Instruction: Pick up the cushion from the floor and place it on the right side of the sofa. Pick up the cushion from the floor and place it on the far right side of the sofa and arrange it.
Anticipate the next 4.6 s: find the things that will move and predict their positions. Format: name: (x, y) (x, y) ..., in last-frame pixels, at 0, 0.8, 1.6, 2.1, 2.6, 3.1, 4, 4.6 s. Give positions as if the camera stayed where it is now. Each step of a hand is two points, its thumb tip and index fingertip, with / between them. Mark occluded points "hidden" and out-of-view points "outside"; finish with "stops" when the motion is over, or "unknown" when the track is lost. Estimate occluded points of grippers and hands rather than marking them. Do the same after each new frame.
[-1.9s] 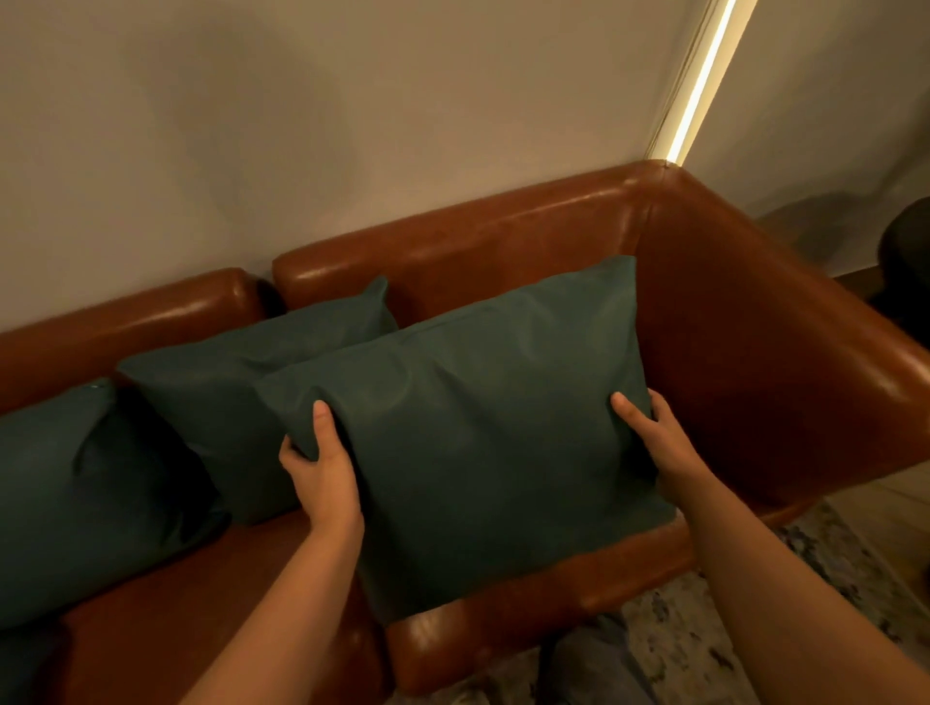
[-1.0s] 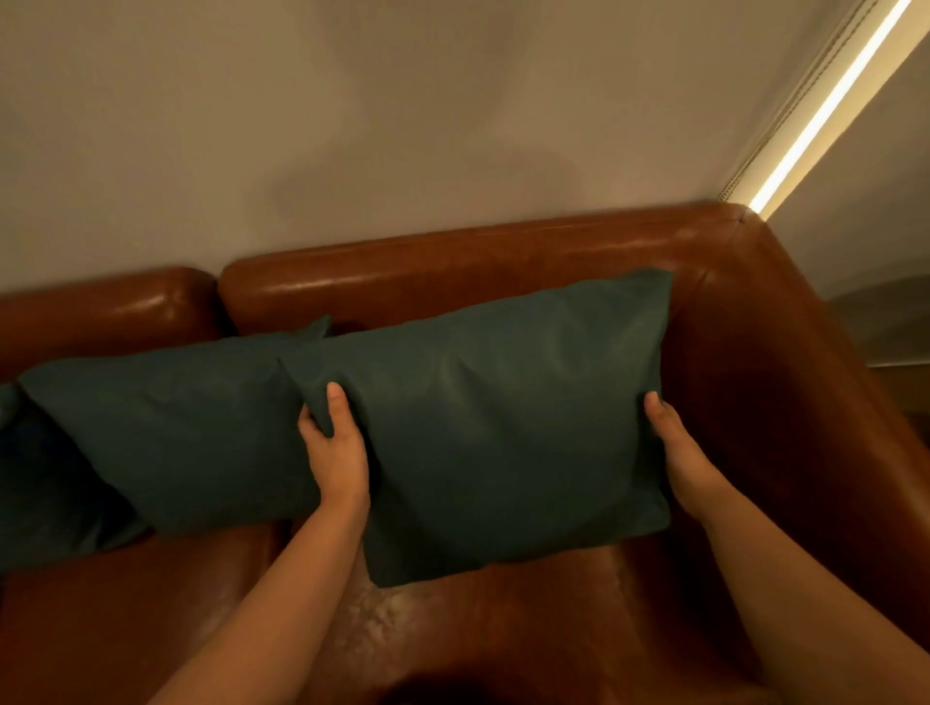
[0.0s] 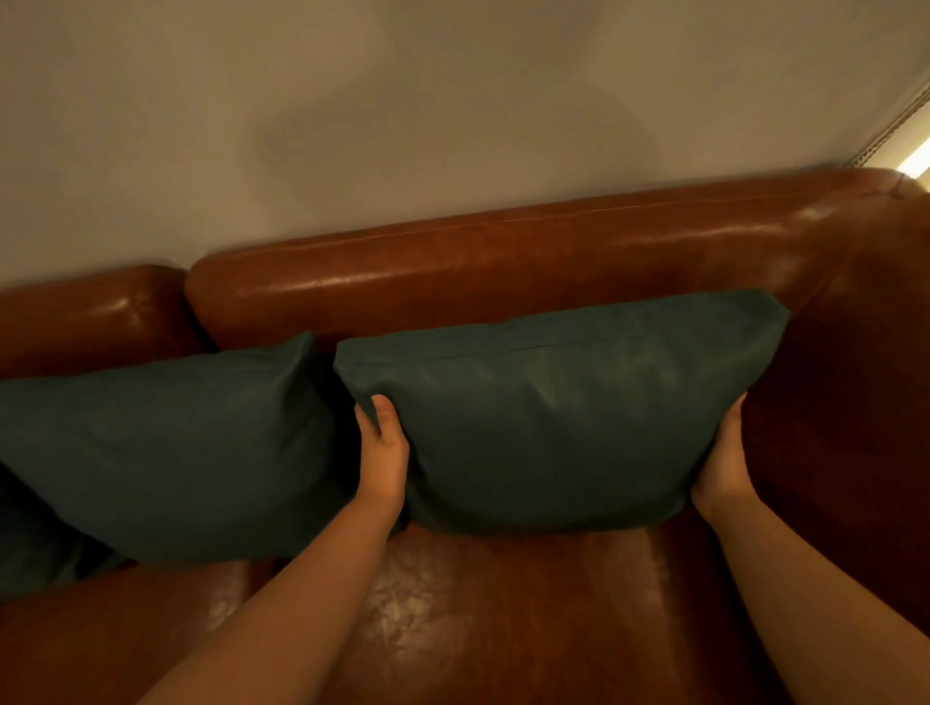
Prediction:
dark teal cushion: (559, 414) (549, 411) (539, 389) stops
left hand: (376, 383)/(357, 384) (363, 442)/(340, 431) (118, 659)/(141, 565) outside/(143, 704) outside outside outside outside
right hand: (741, 386)/(678, 379) (765, 422)/(716, 403) (601, 703)/(602, 587) outside outside outside outside outside

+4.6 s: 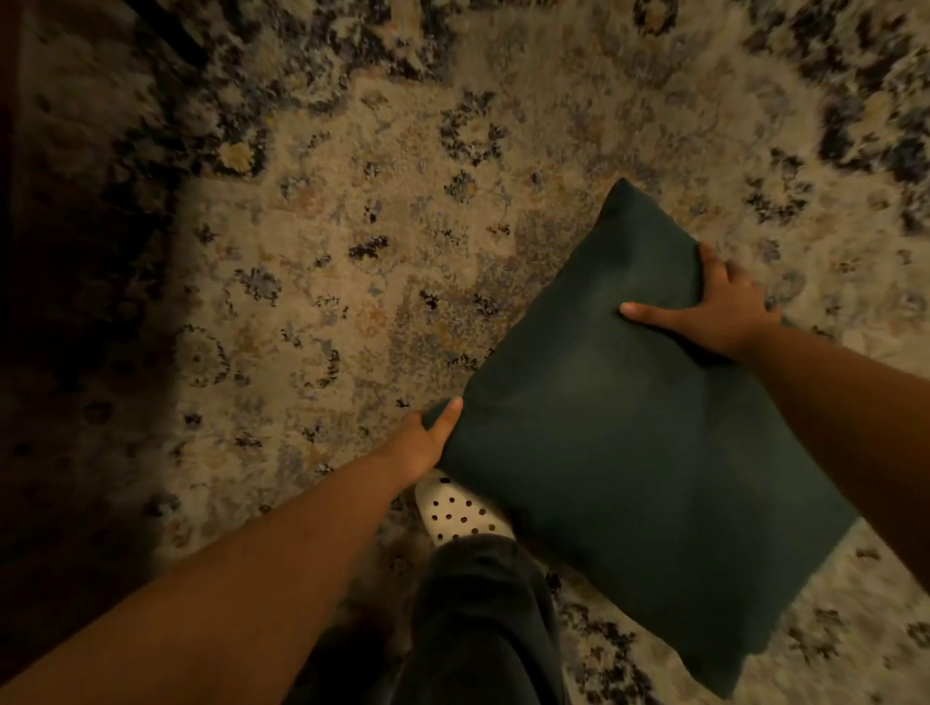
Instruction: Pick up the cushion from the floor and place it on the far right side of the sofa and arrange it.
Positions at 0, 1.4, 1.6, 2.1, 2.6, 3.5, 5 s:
dark teal cushion: (647, 436) (296, 123) outside hidden hidden outside outside

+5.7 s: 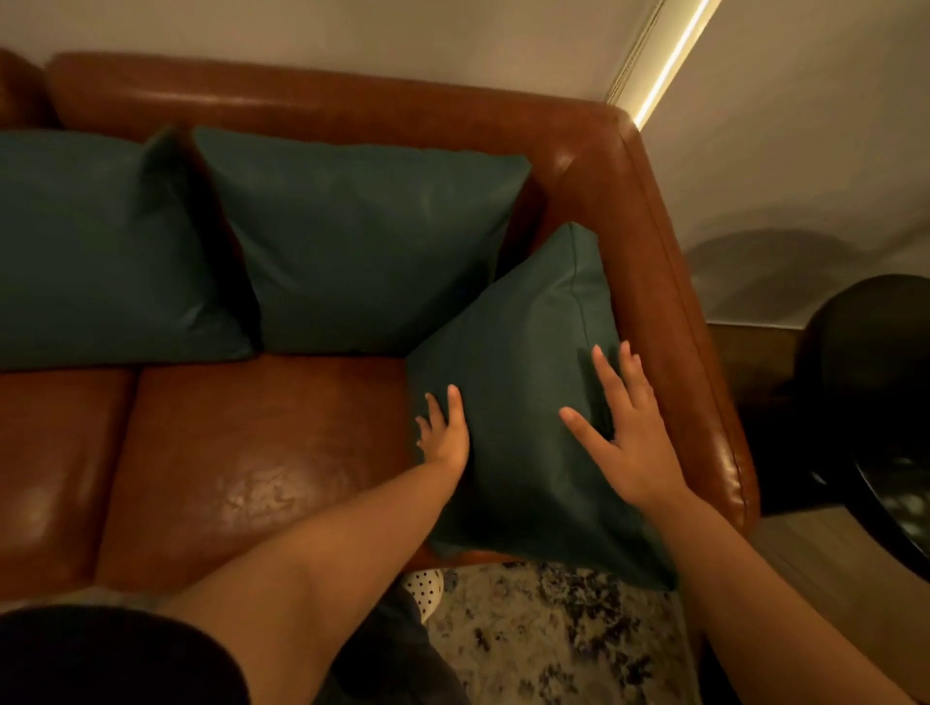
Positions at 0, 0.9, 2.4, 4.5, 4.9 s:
left hand: (451, 388)/(428, 394) (451, 408)/(431, 416) (274, 316)/(304, 329) unknown
right hand: (564, 409)/(598, 345) (518, 379)/(544, 316) (293, 264)/(243, 194) (269, 223)/(233, 177) (266, 226)/(234, 187)

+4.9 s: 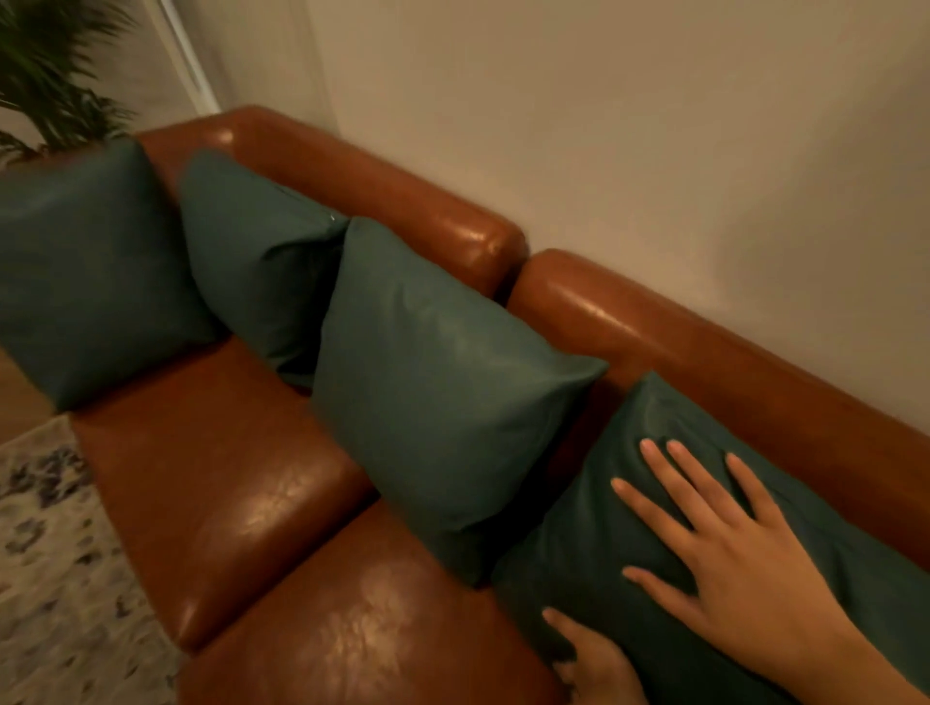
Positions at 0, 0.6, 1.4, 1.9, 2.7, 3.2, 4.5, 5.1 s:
right hand: (631, 568)/(625, 480) (635, 610)/(634, 507) outside/(670, 597) outside/(685, 612) outside/(545, 632) (276, 699)/(314, 539) (412, 411)/(458, 360) (442, 380)/(482, 334)

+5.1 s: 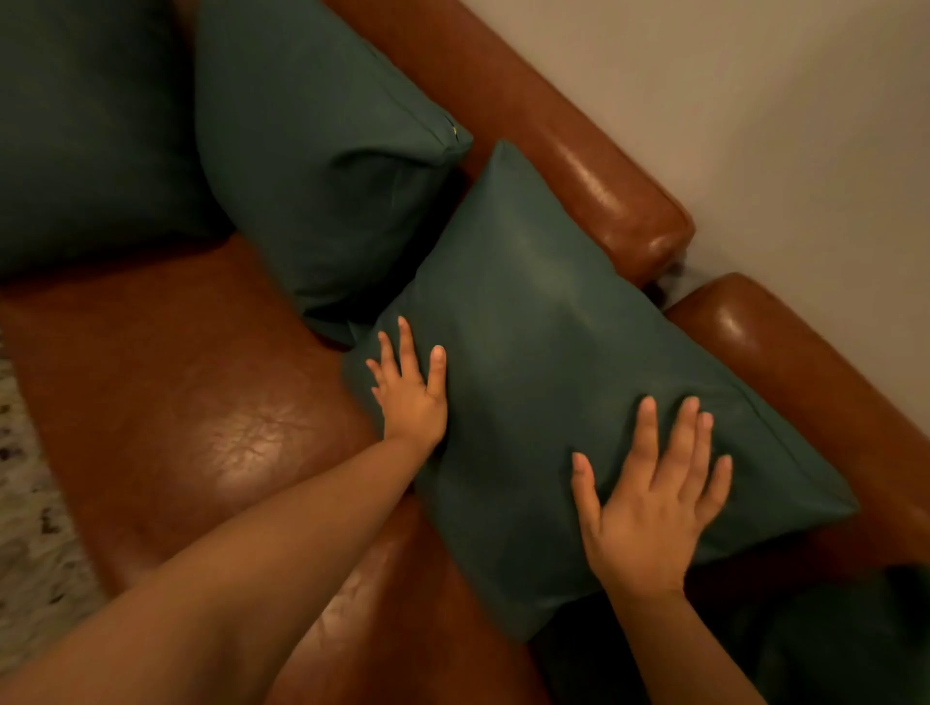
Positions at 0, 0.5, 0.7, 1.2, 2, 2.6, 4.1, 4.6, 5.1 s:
left hand: (433, 347)/(397, 321) (452, 275)/(422, 260) (471, 261)/(430, 233) (583, 289)/(588, 273) (548, 234)/(550, 189) (129, 88)/outside outside outside outside
right hand: (587, 447)/(663, 401) (545, 373)/(629, 328) (586, 355)/(656, 322) (577, 352)/(654, 343) (653, 432)/(741, 384) (468, 321)/(561, 273) outside outside outside/(279, 11)

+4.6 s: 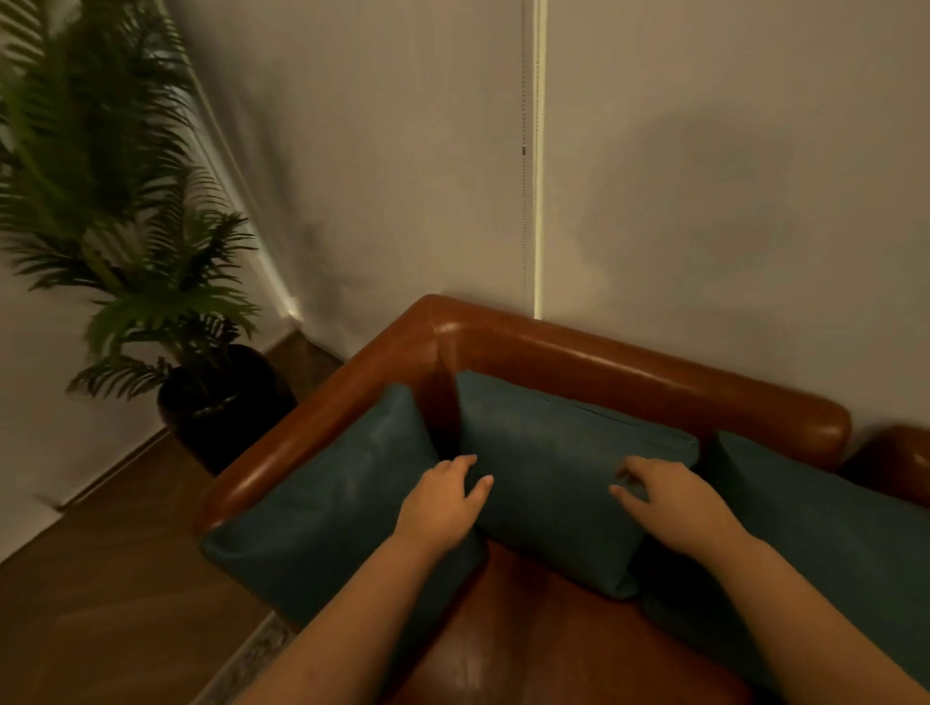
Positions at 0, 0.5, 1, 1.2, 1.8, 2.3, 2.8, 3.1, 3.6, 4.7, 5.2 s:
left hand: (490, 474)/(474, 450) (521, 445)/(519, 391) (507, 459)/(549, 388) (511, 465)/(549, 392) (483, 450)/(524, 383) (505, 433)/(493, 402) (515, 409)/(508, 389) (510, 424)/(497, 399) (512, 417)/(505, 392) (334, 458)/(315, 441) (325, 480)/(315, 474)
right hand: (608, 482)/(613, 468) (572, 463)/(594, 446) (526, 468)/(565, 391) (526, 474)/(562, 397) (591, 489)/(625, 410) (582, 473)/(610, 445) (586, 441)/(613, 421) (585, 458)/(610, 435) (582, 443)/(608, 428) (382, 486)/(371, 456) (333, 463)/(331, 447)

